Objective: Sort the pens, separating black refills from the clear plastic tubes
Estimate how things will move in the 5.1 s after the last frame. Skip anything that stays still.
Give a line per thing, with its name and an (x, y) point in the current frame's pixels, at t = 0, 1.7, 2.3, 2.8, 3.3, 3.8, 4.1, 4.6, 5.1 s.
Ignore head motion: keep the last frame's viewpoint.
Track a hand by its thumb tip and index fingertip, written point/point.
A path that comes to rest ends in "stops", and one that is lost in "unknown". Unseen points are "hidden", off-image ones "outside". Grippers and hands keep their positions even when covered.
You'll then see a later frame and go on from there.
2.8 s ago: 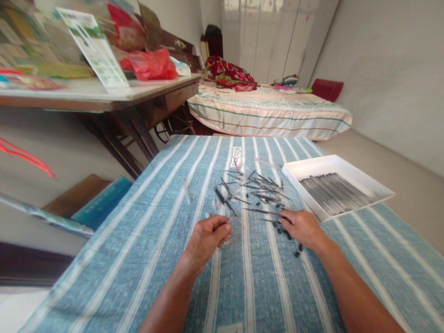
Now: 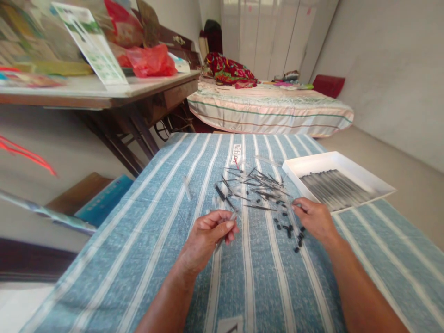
clear pen barrel: (229, 224) (237, 220) (244, 227) (250, 232) (251, 235) (251, 236) (252, 238) (252, 242) (251, 244)
small black end plug: hidden (284, 212) (272, 220) (264, 222) (260, 227) (259, 228) (260, 232) (260, 237) (259, 240)
left hand: (235, 223)/(235, 222) (239, 225)/(239, 223) (246, 233)/(247, 234) (252, 239)/(252, 238) (254, 241)/(255, 241) (254, 241)/(255, 242) (253, 244)/(254, 249) (251, 249)/(253, 256) (251, 249)/(252, 257)
right hand: (294, 207)/(292, 207) (286, 214)/(284, 215) (275, 220)/(274, 219) (268, 224)/(266, 220) (264, 228)/(261, 225) (262, 228)/(260, 227) (263, 235)/(260, 231) (261, 241)/(260, 241) (260, 243)/(261, 243)

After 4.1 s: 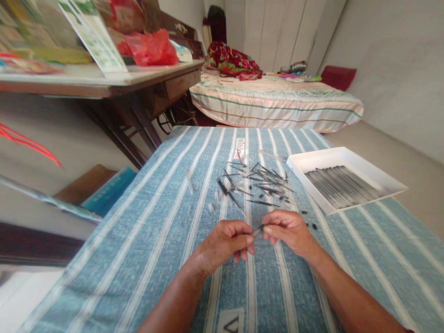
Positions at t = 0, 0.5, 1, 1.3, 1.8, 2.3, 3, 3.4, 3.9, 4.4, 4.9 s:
clear pen barrel: (254, 233) (254, 236) (253, 239) (253, 239) (253, 240) (254, 241) (254, 241) (254, 241) (254, 237) (259, 231) (264, 227)
small black end plug: (262, 228) (262, 232) (260, 235) (261, 233) hidden hidden hidden hidden hidden hidden (277, 217)
left hand: (254, 239)/(256, 244) (252, 244)/(255, 251) (253, 244)/(253, 252) (253, 244)/(253, 252) (254, 247)/(254, 247) (254, 248)/(253, 248) (254, 248)/(254, 248) (254, 250)/(254, 249) (254, 242)/(256, 250) (250, 240)/(249, 250) (256, 243)/(258, 249)
right hand: (265, 230)/(262, 226) (263, 236)/(262, 236) (262, 238)/(262, 238) (262, 237)/(263, 238) (261, 237)/(263, 243) (261, 237)/(265, 243) (261, 234)/(270, 249) (260, 239)/(269, 247) (260, 231)/(273, 245) (268, 220)/(278, 236) (259, 235)/(254, 232)

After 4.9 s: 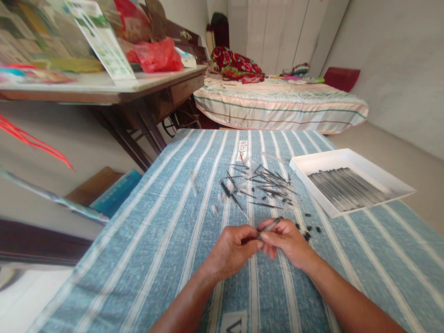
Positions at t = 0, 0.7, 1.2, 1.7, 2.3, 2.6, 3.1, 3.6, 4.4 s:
clear pen barrel: (267, 228) (272, 224) (265, 226) (267, 228) (274, 222) (273, 223) (272, 225) (271, 228) (275, 224)
small black end plug: (280, 219) (294, 218) hidden hidden (299, 223) (298, 224) (298, 225) (297, 232) (301, 222)
clear pen cap: (214, 210) (214, 210) (240, 220) (248, 222) (234, 235) (234, 235) (234, 235) hidden hidden
clear pen cap: (220, 197) (220, 197) (220, 197) (220, 197) (220, 197) (220, 197) (225, 210) (243, 222) (256, 226)
left hand: (259, 245)/(261, 251) (255, 234)/(253, 234) (248, 223)/(245, 220) (247, 222)/(245, 221) (234, 213)/(234, 216) (217, 208)/(213, 206) (226, 210)/(222, 215) (240, 213)/(234, 220) (250, 220)/(243, 230)
right hand: (262, 236)/(257, 234) (275, 225)/(271, 223) (272, 231)/(265, 227) (275, 229)/(267, 224) (280, 223)/(272, 220) (277, 225)/(271, 222) (275, 227)/(268, 224) (273, 232)/(266, 227) (271, 225)/(268, 224)

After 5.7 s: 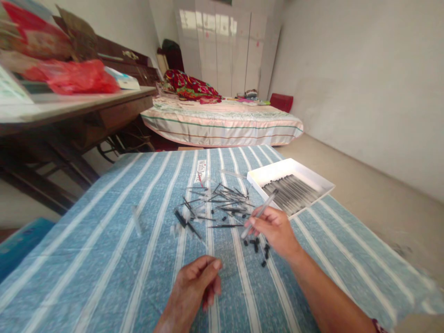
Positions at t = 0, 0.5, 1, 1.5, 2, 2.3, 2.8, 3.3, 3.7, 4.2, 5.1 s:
clear pen barrel: (259, 214) (304, 175) (310, 183) hidden hidden hidden hidden hidden hidden hidden hidden
small black end plug: (276, 191) (297, 167) hidden hidden hidden hidden hidden hidden hidden hidden hidden
clear pen barrel: (137, 221) (137, 221) (137, 221) (137, 221) (137, 221) (137, 221) (137, 221) (137, 221) (137, 221) (137, 221) (158, 235)
left hand: (223, 260)/(221, 276) (223, 263)/(221, 276) (225, 265)/(223, 279) (227, 267)/(224, 279) (226, 269)/(224, 281) (225, 272)/(224, 281) (155, 250)/(158, 254) (154, 252)/(151, 241) (154, 253)/(149, 237) (160, 249)/(153, 238) (143, 222)/(134, 222)
right hand: (251, 219)/(251, 222) (306, 184)/(309, 185) (306, 184)/(312, 186) (310, 208)/(309, 201) (309, 204)/(308, 200) (310, 202)/(310, 199) (247, 241)/(250, 241) (220, 257)/(221, 263) (218, 257)/(214, 256) (225, 246)/(221, 243) (234, 235)/(230, 235)

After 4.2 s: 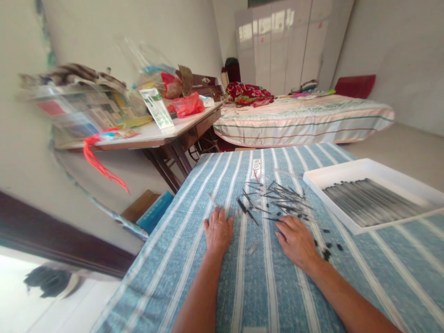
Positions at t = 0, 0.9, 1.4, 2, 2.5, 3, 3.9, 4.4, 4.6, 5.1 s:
clear pen barrel: (213, 200) (229, 209) (241, 217) (249, 226) (251, 223) (259, 229) (266, 237) (244, 220) (241, 219) (245, 220)
black pen refill: (275, 219) (275, 219) (276, 215) (260, 232) (267, 228) (285, 216) (275, 230) hidden hidden hidden
left hand: (229, 218)/(224, 210) (218, 197)/(213, 196) (244, 223)/(242, 225) (254, 234)/(249, 243) (256, 232)/(253, 241) (260, 235)/(257, 252) (267, 243)/(262, 259) (247, 223)/(253, 226) (242, 220)/(249, 223) (247, 222)/(253, 225)
right hand: (279, 230)/(275, 227) (288, 223)/(283, 223) (287, 220)/(284, 222) (269, 235)/(265, 235) (270, 229)/(269, 230) (292, 211)/(290, 217) (276, 227)/(276, 230) (276, 231)/(275, 231) (268, 244)/(266, 251) (301, 222)/(302, 227)

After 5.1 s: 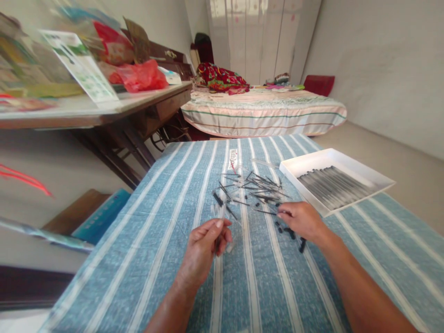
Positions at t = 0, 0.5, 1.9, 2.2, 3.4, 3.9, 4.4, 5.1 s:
clear pen barrel: (221, 220) (237, 226) (249, 237) (249, 238) (249, 238) (249, 241) (249, 246) (249, 247)
left hand: (224, 222)/(230, 225) (238, 233)/(243, 241) (248, 242)/(248, 262) (249, 244)/(252, 258) (248, 242)/(252, 257) (250, 246)/(250, 261) (249, 255)/(243, 271) (249, 257)/(245, 267)
right hand: (280, 214)/(280, 219) (272, 217)/(271, 219) (260, 227)/(257, 227) (259, 227)/(257, 227) (258, 227)/(256, 227) (258, 234)/(255, 230) (256, 238)/(261, 247) (255, 240)/(261, 246)

